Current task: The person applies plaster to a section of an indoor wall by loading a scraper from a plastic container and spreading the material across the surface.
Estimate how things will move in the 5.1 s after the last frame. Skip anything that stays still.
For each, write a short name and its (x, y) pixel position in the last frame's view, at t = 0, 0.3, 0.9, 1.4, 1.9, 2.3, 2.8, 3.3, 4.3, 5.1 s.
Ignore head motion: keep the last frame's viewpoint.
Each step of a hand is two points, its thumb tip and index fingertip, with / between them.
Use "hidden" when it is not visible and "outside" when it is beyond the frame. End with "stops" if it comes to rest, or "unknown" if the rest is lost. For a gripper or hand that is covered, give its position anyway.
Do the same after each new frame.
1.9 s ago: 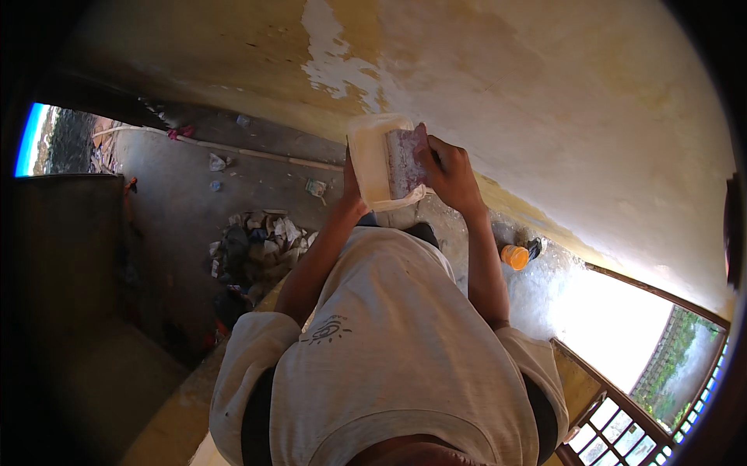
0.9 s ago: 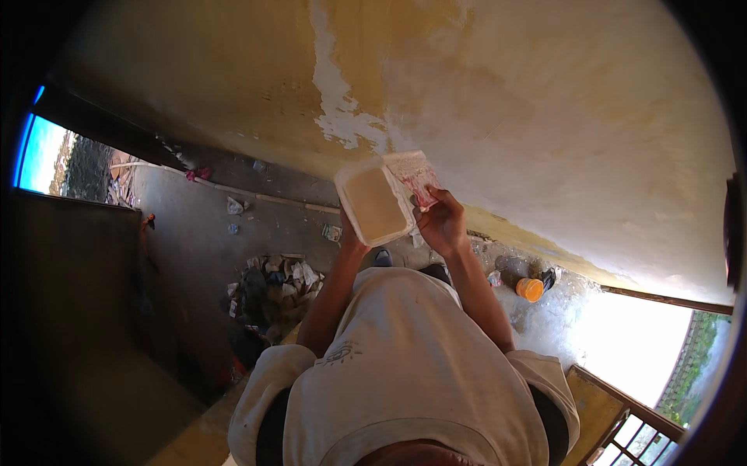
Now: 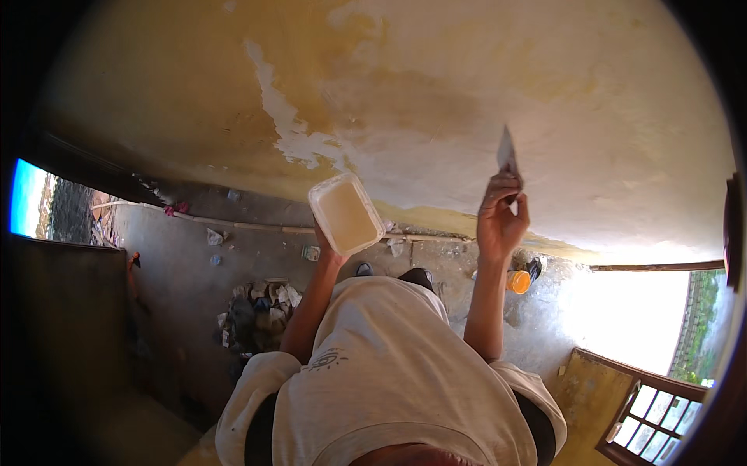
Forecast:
white plastic plaster container: (345, 214) (319, 237) (342, 226) (327, 236) (325, 237) (324, 238) (322, 240) (345, 237) (319, 274) (382, 240)
reddish flat plaster scraper: (508, 157) (336, 140) (528, 142) (391, 174) (412, 126) (544, 166) (362, 168) (476, 147) (366, 167) (538, 194)
left hand: (318, 213)/(340, 202) (293, 241)/(310, 223) (316, 228)/(336, 214) (301, 238)/(319, 221) unknown
right hand: (519, 189)/(512, 168) (356, 148)/(343, 143) (544, 174)/(537, 153) (401, 171)/(386, 165) (444, 147)/(441, 134) (555, 192)/(551, 180) (377, 172)/(363, 170) (497, 167)/(493, 158) (384, 175)/(374, 171) (546, 212)/(542, 206)

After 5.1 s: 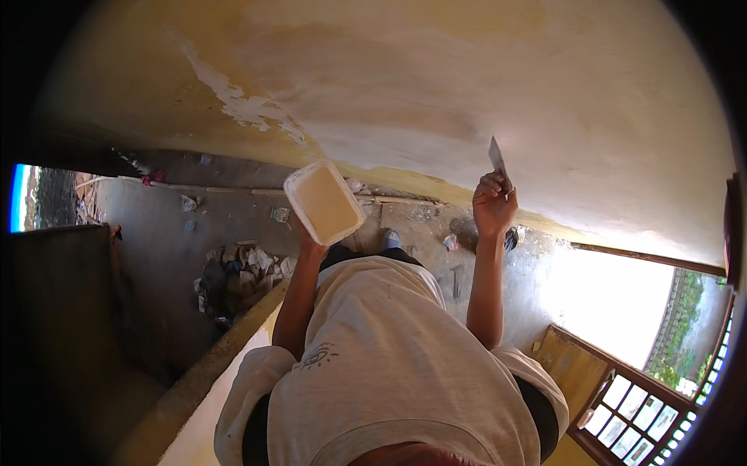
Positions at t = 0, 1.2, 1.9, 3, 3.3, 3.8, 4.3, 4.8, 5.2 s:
white plastic plaster container: (323, 203) (282, 193) (262, 207) (266, 207) (264, 204) (270, 200) (282, 197) (282, 196) (267, 203)
reddish flat plaster scraper: (498, 161) (467, 129) (294, 105) (307, 139) (310, 47) (316, 148) (376, 82) (383, 132) (295, 103)
left hand: (295, 202)/(320, 185) (260, 193)/(277, 181) (238, 212)/(253, 195) (241, 211)/(255, 196) (242, 211)/(255, 196) (244, 203)/(262, 188) (254, 196)/(274, 184) (254, 199)/(271, 184) (242, 207)/(256, 191)
right hand: (508, 181)/(503, 174) (475, 153)/(472, 147) (316, 113)/(302, 106) (321, 132)/(313, 135) (352, 60)/(329, 45) (333, 148)/(324, 149) (406, 102)/(394, 90) (401, 151)/(391, 145) (310, 105)/(299, 102)

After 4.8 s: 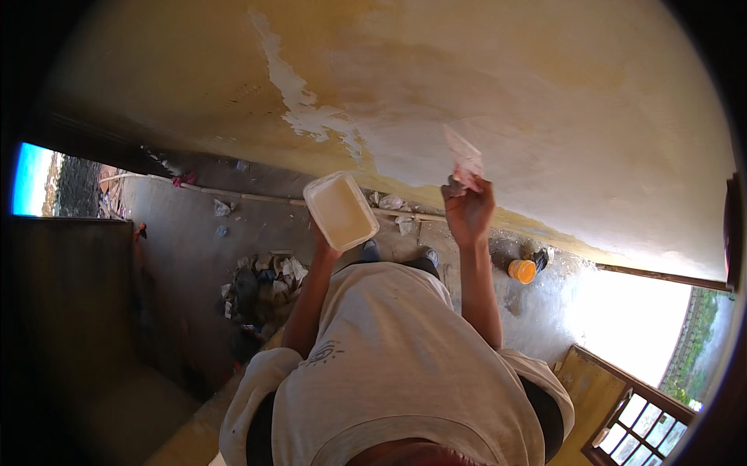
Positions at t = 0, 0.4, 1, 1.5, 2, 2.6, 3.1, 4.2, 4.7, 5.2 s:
white plastic plaster container: (341, 211) (324, 217) (329, 213) (322, 219) (340, 214) (323, 220) (338, 212) (365, 212) (360, 246) (375, 243)
reddish flat plaster scraper: (463, 157) (370, 118) (404, 158) (383, 136) (507, 176) (370, 138) (509, 169) (574, 180) (396, 157) (532, 148)
left hand: (311, 211)/(329, 198) (299, 219)/(312, 204) (303, 213)/(321, 201) (298, 220)/(313, 206) (313, 212)/(333, 201) (297, 223)/(311, 208) (311, 210)/(329, 202) (337, 214)/(354, 199) (356, 261)/(349, 235) (354, 253)/(363, 232)
right hand: (479, 176)/(470, 170) (385, 122)/(374, 118) (419, 166)/(410, 162) (398, 144)/(394, 143) (513, 193)/(512, 201) (388, 148)/(385, 153) (511, 186)/(514, 191) (574, 200)/(576, 205) (407, 157)/(395, 157) (543, 162)/(544, 163)

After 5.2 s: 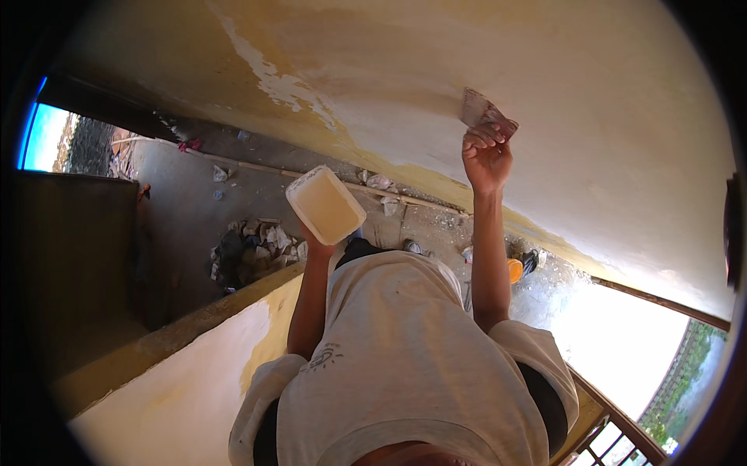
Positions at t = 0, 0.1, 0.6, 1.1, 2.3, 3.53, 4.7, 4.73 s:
white plastic plaster container: (326, 205) (340, 198) (355, 213) (316, 197) (318, 200) (343, 183) (293, 194) (294, 195)
reddish flat plaster scraper: (487, 115) (521, 135) (456, 190) (395, 161) (313, 185) (348, 163) (348, 123) (353, 118)
left hand: (303, 212)/(317, 194) (313, 202)/(331, 186) (330, 229)/(342, 202) (300, 205)/(306, 186) (294, 178)/(324, 173) (322, 166)/(347, 156) (273, 197)/(286, 180) (269, 196)/(286, 181)
right hand: (501, 132)/(500, 132) (534, 154)/(534, 155) (467, 198)/(459, 197) (405, 179)/(409, 174) (322, 183)/(326, 170) (353, 168)/(359, 164) (362, 130)/(354, 127) (365, 127)/(356, 123)

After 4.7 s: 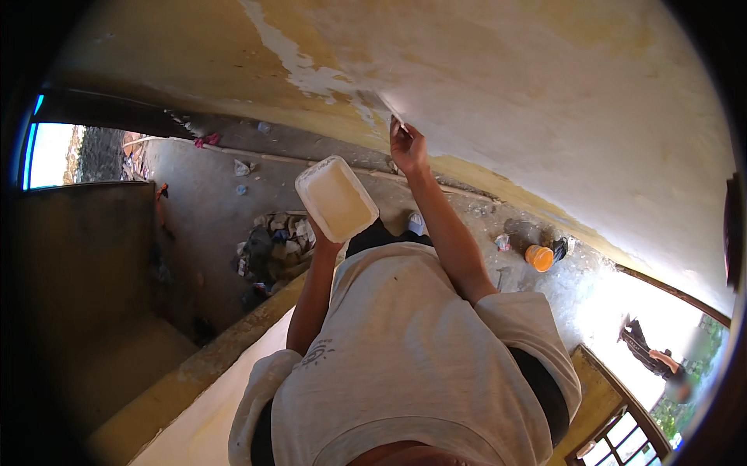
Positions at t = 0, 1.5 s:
reddish flat plaster scraper: (393, 113) (466, 129)
left hand: (310, 202)/(326, 183) (340, 215)/(338, 191)
right hand: (407, 122)/(398, 118) (480, 143)/(470, 133)

